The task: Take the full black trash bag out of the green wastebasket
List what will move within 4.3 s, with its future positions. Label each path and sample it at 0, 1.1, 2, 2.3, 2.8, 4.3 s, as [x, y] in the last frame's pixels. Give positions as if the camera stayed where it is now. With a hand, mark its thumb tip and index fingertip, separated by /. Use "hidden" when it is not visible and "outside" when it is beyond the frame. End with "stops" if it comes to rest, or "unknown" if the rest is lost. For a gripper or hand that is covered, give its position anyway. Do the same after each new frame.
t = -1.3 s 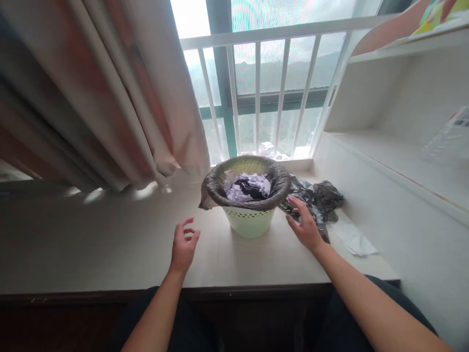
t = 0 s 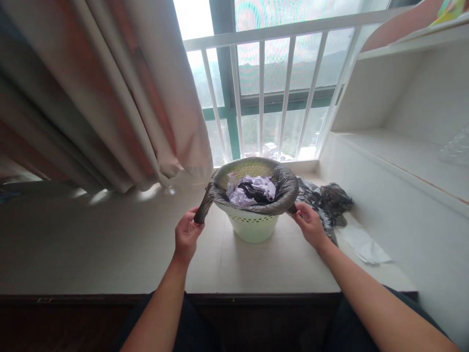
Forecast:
left hand: [205, 222]/[200, 222] [212, 212]/[210, 206] [222, 210]/[219, 204] [223, 212]/[220, 209] [222, 217]/[219, 212] [218, 236]/[220, 233]
right hand: [292, 211]/[291, 211] [288, 215]/[286, 202] [284, 214]/[281, 203] [284, 215]/[281, 202] [286, 217]/[282, 202] [287, 232]/[281, 222]

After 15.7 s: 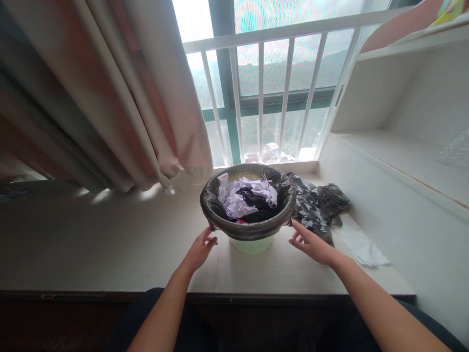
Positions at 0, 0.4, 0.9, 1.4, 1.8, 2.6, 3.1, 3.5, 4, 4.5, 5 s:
left hand: [218, 236]/[219, 228] [218, 237]/[219, 226] [218, 236]/[219, 228] [218, 235]/[218, 225] [218, 235]/[217, 226] [218, 234]/[218, 225] [220, 228]/[220, 228] [217, 228]/[218, 225] [215, 230]/[215, 222] [208, 240]/[212, 225] [209, 238]/[212, 224]

